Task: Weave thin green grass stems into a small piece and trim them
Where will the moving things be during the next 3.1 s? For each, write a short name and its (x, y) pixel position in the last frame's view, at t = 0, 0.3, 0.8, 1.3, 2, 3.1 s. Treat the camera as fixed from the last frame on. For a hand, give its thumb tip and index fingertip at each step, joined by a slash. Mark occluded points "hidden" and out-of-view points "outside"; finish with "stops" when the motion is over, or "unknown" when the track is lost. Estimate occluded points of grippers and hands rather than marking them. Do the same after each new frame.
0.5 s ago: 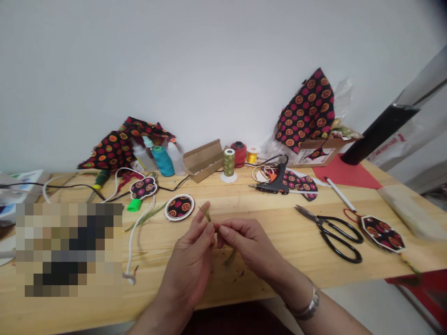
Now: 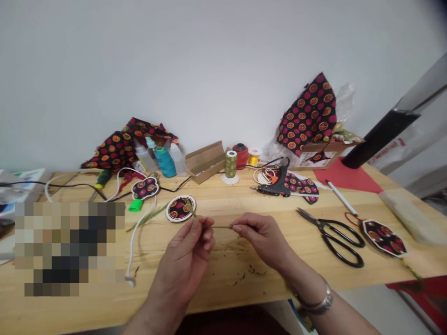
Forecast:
bundle of thin green strands: (215, 227) (215, 223) (215, 225) (226, 232) (226, 241) (212, 235)
left hand: (205, 219)/(205, 219) (197, 218)/(196, 218) (190, 227)/(193, 225) (203, 219)/(212, 206) (231, 231)/(229, 250) (212, 230)/(218, 235)
right hand: (233, 226)/(229, 231) (240, 219)/(237, 223) (244, 212)/(243, 219) (235, 222)/(233, 231) (230, 234)/(228, 241) (226, 168)/(220, 173)

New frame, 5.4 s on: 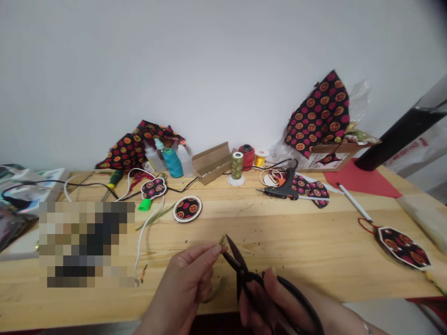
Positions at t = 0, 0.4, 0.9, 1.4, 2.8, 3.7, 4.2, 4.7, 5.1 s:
bundle of thin green strands: (222, 245) (226, 253) (226, 254) (227, 255) (217, 247) (221, 246) (223, 247) (227, 237) (237, 206)
black scissors: (253, 282) (253, 274) (256, 273) (258, 272) (279, 301) (331, 228) stops
left hand: (220, 245)/(223, 254) (226, 253)/(226, 271) (227, 254)/(229, 269) (227, 253)/(230, 270) (215, 245)/(220, 250) (218, 245)/(224, 251) (222, 246)/(226, 253) (227, 236)/(235, 244) (237, 204)/(245, 211)
right hand: (268, 269)/(242, 331) (260, 269)/(258, 308) (262, 271)/(266, 305) (259, 272)/(275, 301) outside/(297, 314) (309, 238)/(301, 234) (262, 272)/(262, 280) (258, 248)/(256, 259) (246, 195)/(245, 205)

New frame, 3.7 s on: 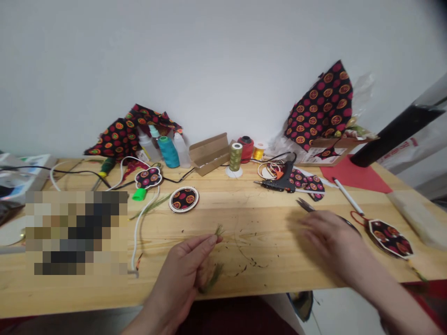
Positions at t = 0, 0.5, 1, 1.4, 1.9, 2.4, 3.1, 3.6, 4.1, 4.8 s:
bundle of thin green strands: (218, 235) (219, 237) (224, 227) (235, 196) (227, 180) (229, 181) (228, 181) (230, 184) (229, 183) (233, 186)
left hand: (215, 234)/(221, 240) (219, 235)/(222, 242) (224, 225)/(232, 233) (235, 194)/(243, 201) (226, 180)/(232, 185) (229, 184)/(234, 188) (229, 183)/(232, 191) (232, 186)/(236, 192) (231, 184)/(234, 192) (234, 188)/(232, 202)
right hand: (304, 228)/(296, 225) (257, 261)/(257, 268) (255, 238)/(252, 248) (245, 185)/(243, 195) (235, 172)/(230, 175) (231, 181)/(230, 183) (232, 177)/(231, 180) (231, 179)/(232, 182) (234, 184)/(229, 184) (234, 189)/(231, 192)

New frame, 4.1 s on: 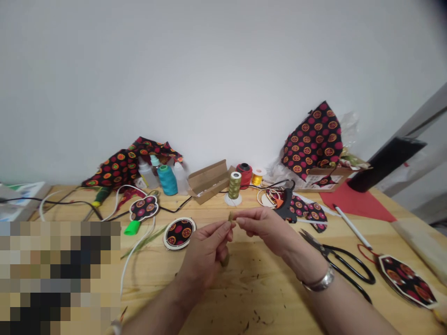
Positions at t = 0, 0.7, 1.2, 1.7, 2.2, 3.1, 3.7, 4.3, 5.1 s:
bundle of thin green strands: (231, 220) (235, 222) (235, 227) (240, 229) (242, 228) (230, 228) (227, 225) (212, 214) (231, 232)
left hand: (233, 221)/(236, 229) (236, 225)/(234, 242) (238, 226)/(236, 243) (236, 226)/(242, 233) (241, 228)/(247, 233) (235, 226)/(240, 223) (227, 219)/(229, 216) (205, 205)/(207, 203) unknown
right hand: (236, 221)/(231, 219) (236, 226)/(233, 229) (236, 226)/(232, 222) (239, 220)/(245, 231) (242, 217)/(249, 228) (239, 224)/(228, 215) (231, 230)/(230, 244) (239, 219)/(237, 229) (236, 227)/(237, 237)

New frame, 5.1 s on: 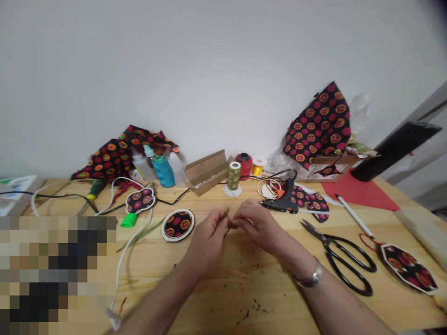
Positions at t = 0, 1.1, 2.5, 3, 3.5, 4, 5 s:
black scissors: (335, 248) (335, 248) (335, 248) (335, 248) (335, 248) (335, 248) (302, 257)
right hand: (234, 219)/(235, 229) (239, 217)/(240, 225) (241, 214)/(243, 223) (241, 215)/(242, 223) (239, 218)/(240, 224) (249, 206)/(246, 205) unknown

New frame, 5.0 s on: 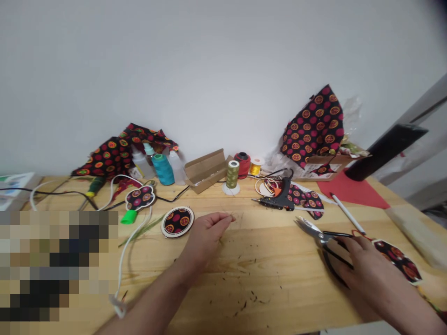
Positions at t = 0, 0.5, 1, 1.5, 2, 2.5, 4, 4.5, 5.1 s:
bundle of thin green strands: (232, 219) (234, 219) (236, 222) (236, 222) (229, 214) (228, 212) (220, 206) (223, 207) (225, 207)
black scissors: (297, 248) (276, 253) (266, 243) (266, 243) (276, 250) (336, 245) stops
left hand: (234, 216)/(237, 220) (236, 216)/(239, 223) (239, 221)/(244, 224) (239, 222)/(245, 224) (231, 213)/(233, 217) (228, 209)/(229, 212) (220, 203)/(224, 205) (224, 206)/(227, 210) (225, 207)/(228, 206)

